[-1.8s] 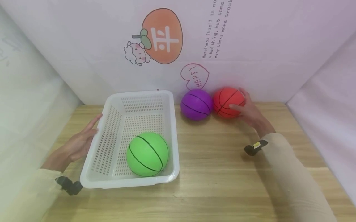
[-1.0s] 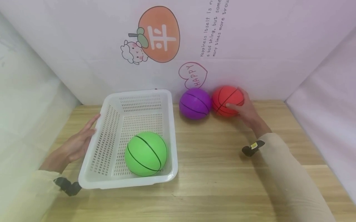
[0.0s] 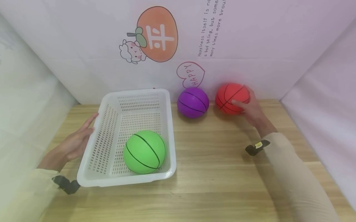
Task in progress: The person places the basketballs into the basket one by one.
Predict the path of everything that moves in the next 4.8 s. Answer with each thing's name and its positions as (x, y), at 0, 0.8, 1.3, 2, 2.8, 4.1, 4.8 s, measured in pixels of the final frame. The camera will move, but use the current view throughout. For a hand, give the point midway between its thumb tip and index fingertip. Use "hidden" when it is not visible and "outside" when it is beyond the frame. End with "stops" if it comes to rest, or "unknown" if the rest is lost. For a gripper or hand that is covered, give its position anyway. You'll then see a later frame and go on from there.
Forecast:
red basketball: (233, 99) (236, 94) (235, 92) (231, 89) (224, 89) (208, 90) (195, 91)
right hand: (241, 93) (245, 88) (244, 86) (239, 83) (233, 82) (215, 82) (202, 83)

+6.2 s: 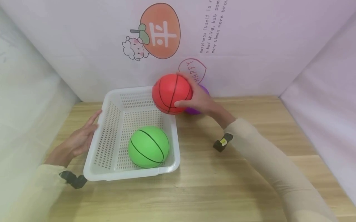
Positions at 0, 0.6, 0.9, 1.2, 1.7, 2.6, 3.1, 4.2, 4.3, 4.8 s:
red basketball: (172, 94) (159, 99) (156, 99) (152, 100) (148, 101) (148, 104) (149, 107) stops
right hand: (178, 87) (166, 92) (163, 93) (156, 94) (150, 97) (146, 105) (143, 108) (148, 109) (148, 107) (154, 97)

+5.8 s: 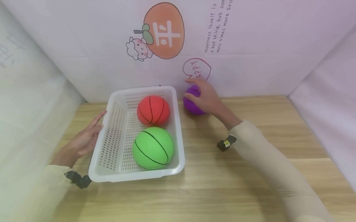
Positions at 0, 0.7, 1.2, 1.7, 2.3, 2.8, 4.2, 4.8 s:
right hand: (188, 88) (204, 91) (208, 92) (211, 95) (214, 97) (213, 98) (202, 95) (202, 94)

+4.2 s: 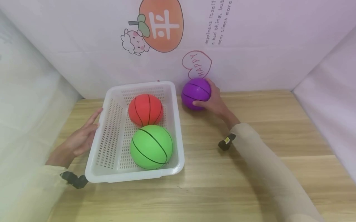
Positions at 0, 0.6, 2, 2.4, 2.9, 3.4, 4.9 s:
purple basketball: (197, 94) (197, 94) (203, 85) (198, 84) (189, 85) (175, 86) (123, 105)
right hand: (202, 90) (202, 89) (210, 79) (206, 77) (196, 78) (182, 78) (127, 99)

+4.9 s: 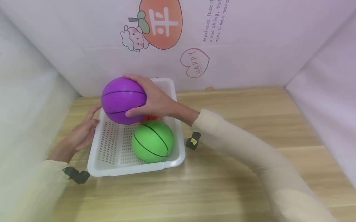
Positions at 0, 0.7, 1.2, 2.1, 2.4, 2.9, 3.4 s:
purple basketball: (124, 101) (114, 116) (115, 115) (114, 116) (114, 115) (113, 116) (114, 120)
right hand: (128, 94) (114, 111) (111, 112) (111, 115) (113, 116) (114, 115) (127, 114)

